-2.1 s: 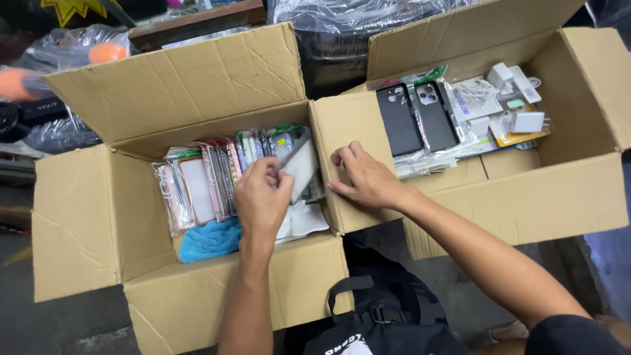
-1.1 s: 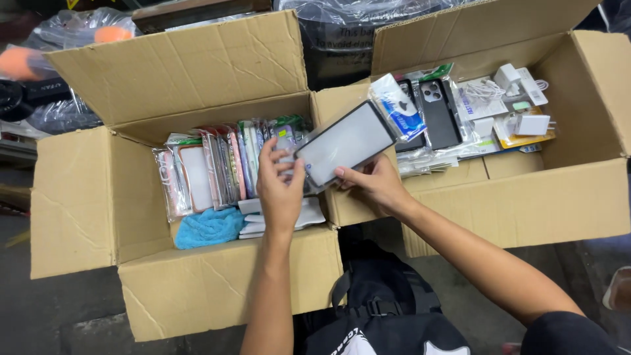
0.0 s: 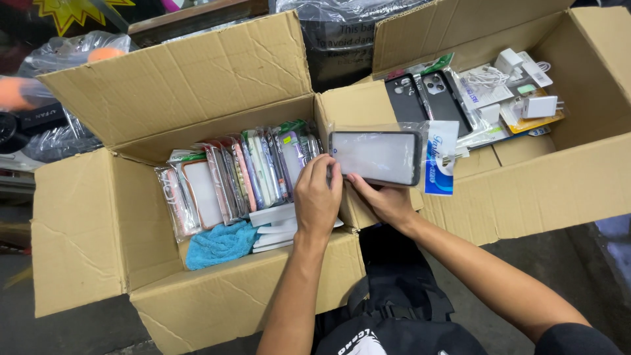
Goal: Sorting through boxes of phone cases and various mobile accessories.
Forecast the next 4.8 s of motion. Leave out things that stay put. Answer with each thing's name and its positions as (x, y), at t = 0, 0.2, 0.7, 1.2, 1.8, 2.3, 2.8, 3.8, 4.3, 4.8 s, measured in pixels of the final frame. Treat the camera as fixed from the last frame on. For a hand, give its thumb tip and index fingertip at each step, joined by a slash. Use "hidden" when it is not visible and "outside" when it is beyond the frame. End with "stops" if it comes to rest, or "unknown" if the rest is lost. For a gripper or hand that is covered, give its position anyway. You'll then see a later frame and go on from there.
black phone case: (374, 158) (372, 166) (373, 165) (373, 149) (381, 144) (370, 155) (378, 157) (381, 147) stops
clear plastic sleeve with blue header: (386, 158) (385, 167) (386, 165) (386, 146) (392, 142) (372, 155) (378, 157) (381, 147) stops
white phone case insert: (374, 158) (371, 166) (372, 165) (372, 149) (380, 144) (370, 155) (365, 158) (366, 146) stops
left hand: (336, 166)/(329, 160) (335, 166)/(329, 158) (332, 169)/(329, 162) (329, 169)/(325, 164) (322, 163)/(322, 163) (309, 161)/(312, 161) (317, 164)/(321, 163) (335, 164)/(328, 159) (345, 170)/(339, 165) (334, 164)/(330, 162)
right hand: (353, 178)/(352, 169) (350, 182)/(349, 172) (354, 183)/(356, 175) (359, 174)/(358, 173) (369, 166)/(364, 169) (381, 174)/(360, 192) (361, 205)/(354, 129) (367, 176)/(365, 122) stops

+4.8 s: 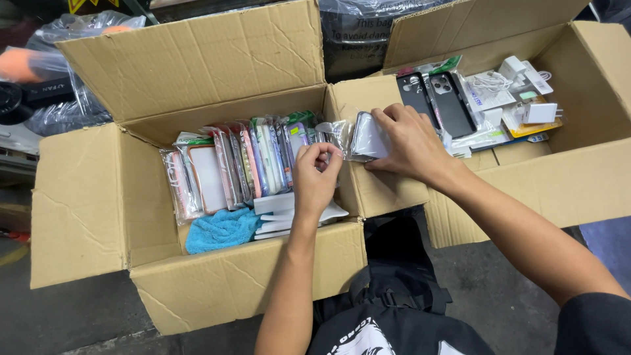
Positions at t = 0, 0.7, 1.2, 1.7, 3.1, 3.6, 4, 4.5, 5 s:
black phone case: (386, 138) (388, 141) (389, 144) (390, 144) (396, 142) (383, 142) (379, 141) (344, 130) (359, 139)
clear plastic sleeve with blue header: (386, 138) (394, 141) (395, 144) (396, 143) (403, 142) (400, 142) (413, 141) (474, 128) (423, 118)
white phone case insert: (372, 137) (370, 142) (371, 146) (371, 149) (378, 143) (374, 142) (376, 141) (345, 130) (359, 139)
left hand: (340, 154)/(336, 151) (341, 150)/(338, 145) (334, 151)/(337, 149) (329, 147)/(334, 145) (347, 152)/(342, 147) (339, 151)/(332, 147) (344, 153)/(331, 149) (316, 145)/(308, 146) (325, 143)/(304, 131)
right hand: (371, 168)/(371, 111) (368, 174)/(362, 115) (368, 177)/(353, 120) (370, 179)/(350, 128) (379, 169)/(367, 116) (381, 170)/(375, 114) (392, 169)/(387, 114) (432, 144)/(445, 92) (397, 141)/(423, 87)

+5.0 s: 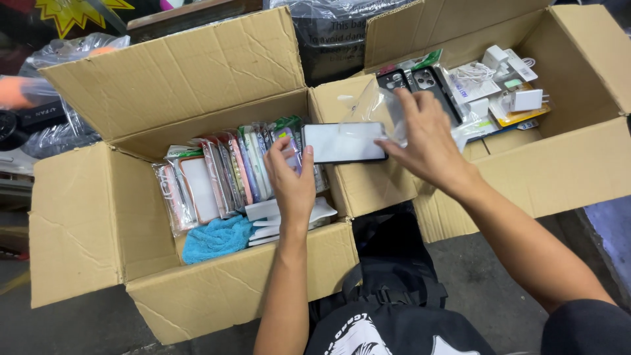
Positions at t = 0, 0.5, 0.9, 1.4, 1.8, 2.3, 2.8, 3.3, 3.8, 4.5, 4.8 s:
clear plastic sleeve with blue header: (402, 118) (363, 154) (377, 160) (384, 146) (400, 137) (427, 147) (432, 163) (402, 175) (394, 167) (393, 156) (389, 157)
left hand: (309, 149)/(287, 139) (342, 148)/(334, 132) (337, 135)/(334, 116) (367, 146)/(367, 144) (369, 132)/(366, 136) (392, 112)/(387, 104) (383, 127)/(384, 120) (352, 135)/(358, 130) (387, 146)/(382, 116) (380, 132)/(380, 118) (382, 138)/(378, 115)
right hand: (380, 142)/(399, 88) (346, 187)/(372, 109) (387, 124)/(387, 119) (411, 106)/(410, 105) (429, 97)/(430, 98) (450, 111)/(449, 111) (456, 103)/(445, 97) (418, 124)/(418, 109) (405, 129)/(405, 114) (384, 141)/(380, 115) (380, 148)/(375, 117)

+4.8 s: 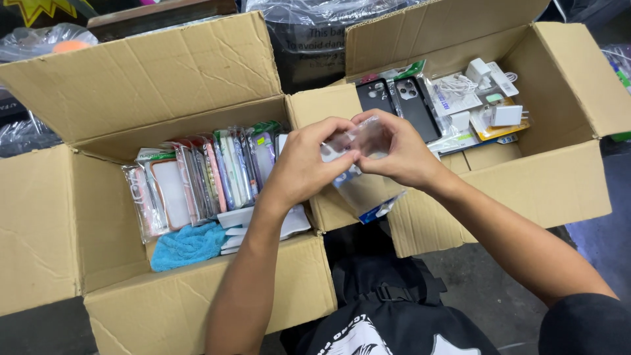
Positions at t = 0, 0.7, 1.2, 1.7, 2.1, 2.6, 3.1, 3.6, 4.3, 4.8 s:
clear plastic sleeve with blue header: (363, 172) (369, 161) (354, 130) (410, 99) (412, 94) (414, 98) (415, 104) (416, 104) (411, 98) (417, 100)
left hand: (355, 154)/(352, 129) (337, 137)/(335, 129) (339, 145)/(321, 129) (397, 150)/(381, 125) (413, 141)/(417, 124) (400, 138)/(403, 120) (396, 132)/(398, 112) (422, 125)/(416, 109) (418, 126)/(419, 110) (434, 142)/(436, 123)
right hand: (355, 160)/(351, 129) (376, 155)/(378, 105) (406, 148)/(416, 126) (428, 126)/(426, 105) (429, 113)/(431, 93) (431, 119)/(445, 76) (430, 121)/(436, 83) (429, 105)/(432, 98) (425, 122)/(430, 125) (441, 105)/(441, 107)

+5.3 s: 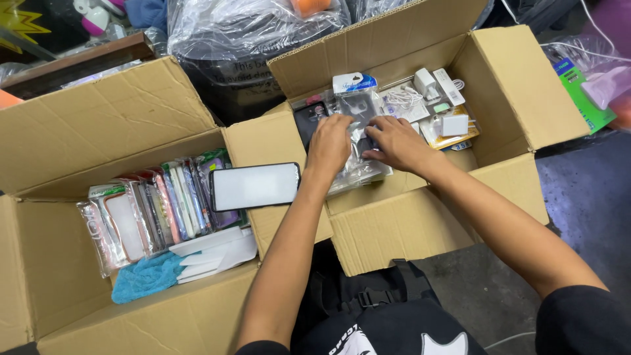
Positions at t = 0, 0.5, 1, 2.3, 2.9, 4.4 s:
black phone case: (255, 186) (255, 186) (255, 186) (255, 194) (261, 191) (271, 169)
clear plastic sleeve with blue header: (358, 116) (355, 123) (359, 126) (361, 135) stops
white phone case insert: (255, 186) (255, 186) (255, 186) (255, 193) (262, 190) (270, 165)
left hand: (346, 133)/(353, 120) (354, 133)/(346, 111) (353, 124)/(354, 104) (261, 191)/(262, 178) (291, 222)/(272, 206) (286, 212)/(272, 192)
right hand: (366, 157)/(367, 132) (372, 164)/(358, 126) (371, 162)/(358, 122) (299, 182)/(299, 168) (301, 204)/(302, 178) (299, 200)/(301, 181)

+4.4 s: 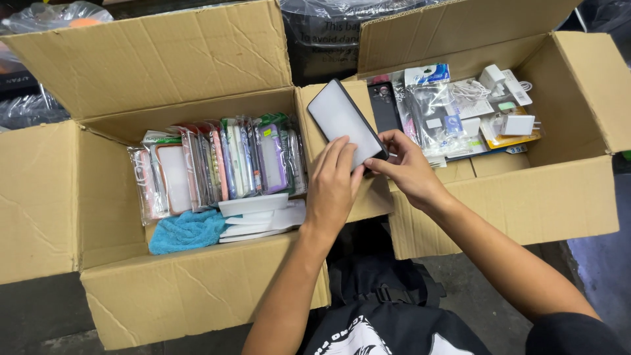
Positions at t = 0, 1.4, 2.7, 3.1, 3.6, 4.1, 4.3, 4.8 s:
black phone case: (347, 126) (359, 128) (423, 99) (414, 120) (414, 121) (416, 115) (413, 114) (410, 119)
white phone case insert: (344, 124) (289, 191) (296, 179) stops
left hand: (360, 169)/(352, 145) (288, 178)/(288, 170) (432, 106)/(418, 104) (426, 127)/(415, 109) (428, 133)/(418, 113) (426, 108)/(411, 97) (427, 106)/(417, 99) (418, 110)/(404, 92)
right hand: (370, 161)/(373, 144) (394, 150)/(389, 135) (465, 114)/(465, 95) (446, 131)/(449, 112) (438, 129)/(442, 107) (453, 117)/(448, 98) (446, 118)/(443, 101) (440, 124)/(440, 94)

